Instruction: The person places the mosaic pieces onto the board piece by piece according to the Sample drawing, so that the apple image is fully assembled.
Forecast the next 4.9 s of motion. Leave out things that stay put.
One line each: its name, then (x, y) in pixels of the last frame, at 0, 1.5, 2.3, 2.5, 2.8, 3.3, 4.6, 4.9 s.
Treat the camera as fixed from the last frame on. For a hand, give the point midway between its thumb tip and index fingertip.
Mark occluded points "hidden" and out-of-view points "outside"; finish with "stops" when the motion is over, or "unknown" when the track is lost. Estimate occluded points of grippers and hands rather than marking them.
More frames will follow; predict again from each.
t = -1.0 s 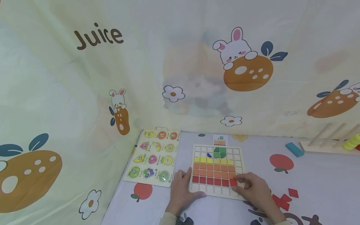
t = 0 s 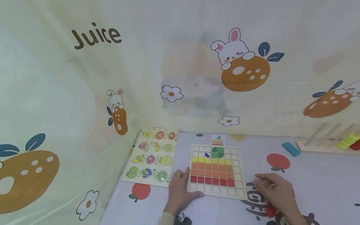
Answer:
red square mosaic tile: (271, 206) (271, 206) (271, 206) (271, 206) (271, 206) (272, 206) (256, 181) (260, 193)
red square mosaic tile: hidden (273, 198) (273, 195) (270, 189) stops
right hand: (255, 177) (266, 194) (267, 191) (269, 187) (269, 186) (268, 204) (261, 177) (264, 196)

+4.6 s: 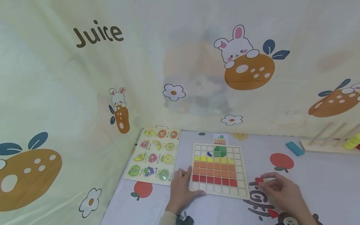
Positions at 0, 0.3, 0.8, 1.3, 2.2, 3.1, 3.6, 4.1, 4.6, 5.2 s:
red quarter-circle mosaic tile: (273, 213) (273, 213) (272, 211) (265, 196) (243, 180) (206, 181) (197, 185) stops
red square mosaic tile: (259, 181) (263, 193) stops
right hand: (264, 177) (267, 196) (272, 212) (264, 197) (245, 175) (209, 180) (200, 185) (203, 183) (201, 182) (243, 180)

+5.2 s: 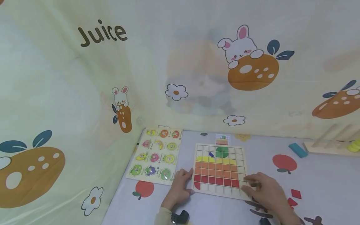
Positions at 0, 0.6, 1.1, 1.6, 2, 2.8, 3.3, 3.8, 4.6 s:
red square mosaic tile: (266, 195) (266, 195) (269, 195) (269, 182) (245, 179) (205, 183) (204, 186) stops
right hand: (245, 181) (264, 191) (269, 194) (268, 180) (248, 176) (210, 182) (209, 183) (215, 182) (278, 196)

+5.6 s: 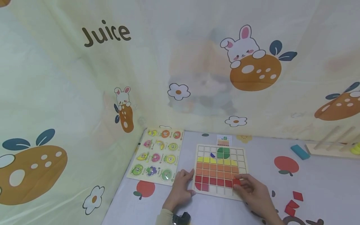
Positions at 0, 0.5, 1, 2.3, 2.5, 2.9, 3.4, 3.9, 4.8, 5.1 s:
red square mosaic tile: (236, 182) (216, 186) (213, 188) stops
red square mosaic tile: (290, 211) (290, 211) (290, 211) (290, 211) (290, 211) (286, 206) (283, 201) (283, 200) (284, 200) (280, 198)
red quarter-circle mosaic tile: (293, 204) (293, 204) (293, 204) (293, 204) (293, 204) (291, 203) (288, 200) (283, 185) (278, 191) (278, 191)
right hand: (237, 179) (219, 184) (216, 186) (287, 205) (288, 207) (286, 205) (283, 200) (284, 178) (285, 201) (281, 196)

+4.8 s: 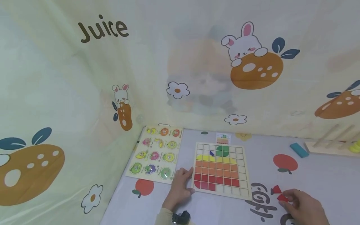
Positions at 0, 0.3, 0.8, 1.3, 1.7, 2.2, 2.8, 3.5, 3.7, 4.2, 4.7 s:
red square mosaic tile: (282, 198) (279, 196) (243, 184) (221, 187) stops
red square mosaic tile: (297, 193) (297, 193) (297, 193) (297, 193) (297, 193) (297, 193) (297, 193) (294, 189) (283, 184) (251, 185) (240, 181)
right hand: (284, 199) (280, 194) (247, 182) (226, 185) (224, 185) (230, 184) (295, 192) (292, 184) (283, 180) (255, 178) (244, 178)

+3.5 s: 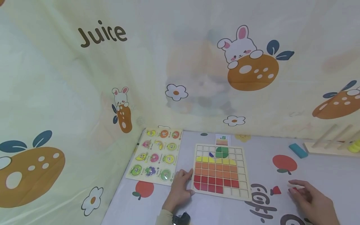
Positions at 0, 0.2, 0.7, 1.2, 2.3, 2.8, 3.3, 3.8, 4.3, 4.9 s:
red square mosaic tile: (294, 189) (282, 184) (250, 185) (240, 182) (227, 190) stops
red quarter-circle mosaic tile: (276, 190) (276, 190) (276, 190) (276, 190) (276, 190) (276, 190) (276, 190) (279, 194) (267, 188) (254, 180)
right hand: (292, 184) (282, 180) (254, 178) (243, 179) (233, 187) (239, 185) (275, 188) (276, 192) (274, 180) (258, 175)

